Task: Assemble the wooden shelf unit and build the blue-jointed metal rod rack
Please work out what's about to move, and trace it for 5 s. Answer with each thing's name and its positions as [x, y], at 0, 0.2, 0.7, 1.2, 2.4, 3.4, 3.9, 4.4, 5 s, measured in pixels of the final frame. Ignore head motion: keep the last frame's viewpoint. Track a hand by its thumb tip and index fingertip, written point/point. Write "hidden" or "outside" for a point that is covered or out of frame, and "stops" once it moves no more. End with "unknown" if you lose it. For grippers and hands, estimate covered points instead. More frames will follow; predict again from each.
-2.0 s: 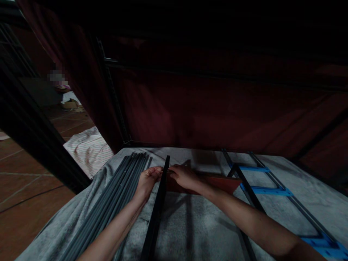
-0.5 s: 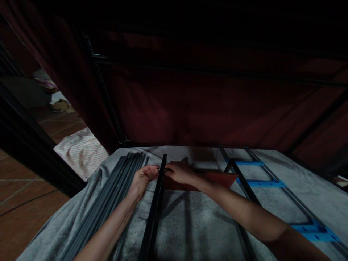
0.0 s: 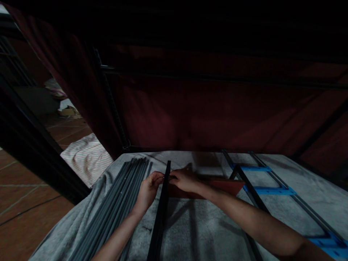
right hand: [169, 181]/[167, 181] [170, 181]/[168, 180] [169, 181]/[167, 180] [172, 180]/[173, 181] [173, 181]/[173, 180] [173, 181]/[173, 180] [173, 181]/[172, 180] [169, 184]/[165, 168] [171, 185]/[167, 182]

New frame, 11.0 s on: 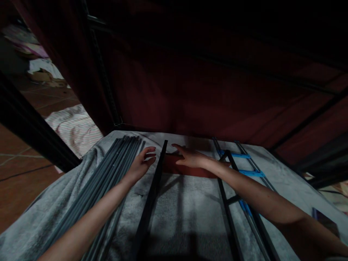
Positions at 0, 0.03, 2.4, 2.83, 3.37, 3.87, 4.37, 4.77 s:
small metal screw: hidden hidden hidden [273, 194] [242, 163] [235, 162] [234, 162] [231, 161]
right hand: [177, 163]/[172, 145] [181, 163]/[176, 145] [290, 203]/[271, 192] [282, 192]/[271, 191] [247, 162]/[242, 162] [237, 161]/[234, 162] [235, 161]/[233, 162] [233, 160]/[230, 163]

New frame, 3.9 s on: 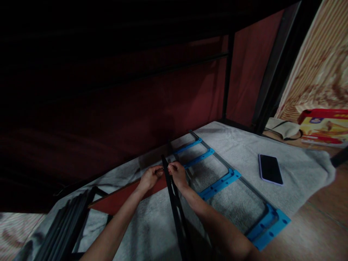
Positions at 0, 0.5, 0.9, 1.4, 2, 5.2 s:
left hand: [164, 173]/[166, 171] [164, 174]/[166, 173] [162, 174]/[163, 166] [162, 174]/[165, 163] [162, 174]/[165, 164] [164, 175]/[169, 171]

